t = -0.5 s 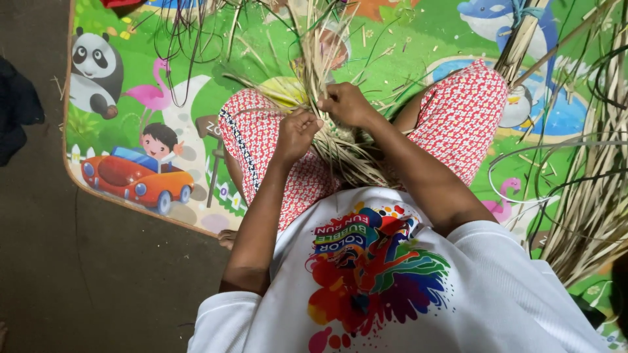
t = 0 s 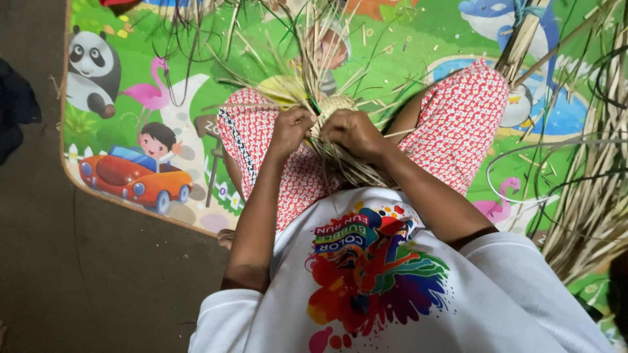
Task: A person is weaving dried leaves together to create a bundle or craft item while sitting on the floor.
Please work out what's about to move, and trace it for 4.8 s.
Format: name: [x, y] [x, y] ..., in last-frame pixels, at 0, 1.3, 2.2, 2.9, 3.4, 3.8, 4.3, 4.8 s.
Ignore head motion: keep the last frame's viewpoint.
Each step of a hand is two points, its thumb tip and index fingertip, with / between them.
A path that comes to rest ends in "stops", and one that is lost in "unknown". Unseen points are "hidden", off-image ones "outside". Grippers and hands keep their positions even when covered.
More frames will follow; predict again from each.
left hand: [315, 120]/[315, 124] [327, 124]/[314, 137] [318, 121]/[313, 126] [326, 115]/[312, 128] [328, 104]/[311, 123] [299, 120]/[301, 117] [305, 121]/[308, 123] [310, 109]/[306, 107]
right hand: [323, 138]/[326, 136] [313, 99]/[314, 92] [338, 140]/[333, 135] [330, 134]/[333, 136] [318, 129]/[328, 131] [321, 119]/[328, 126] stops

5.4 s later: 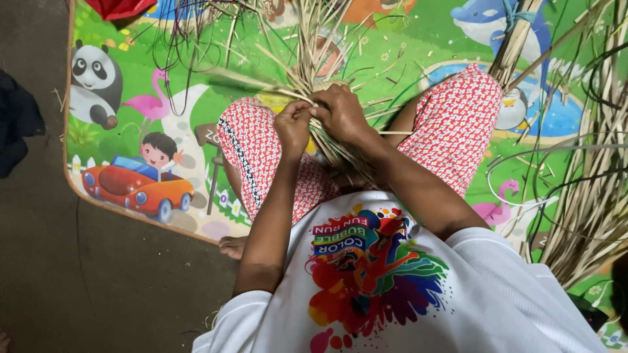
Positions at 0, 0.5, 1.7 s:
partly woven dried-leaf craft: [322, 108] [325, 105] [333, 121]
left hand: [311, 112]/[309, 105] [312, 108]/[308, 101] [330, 114]/[325, 114]
right hand: [312, 112]/[310, 101] [322, 120]/[329, 124] [318, 91]/[325, 96]

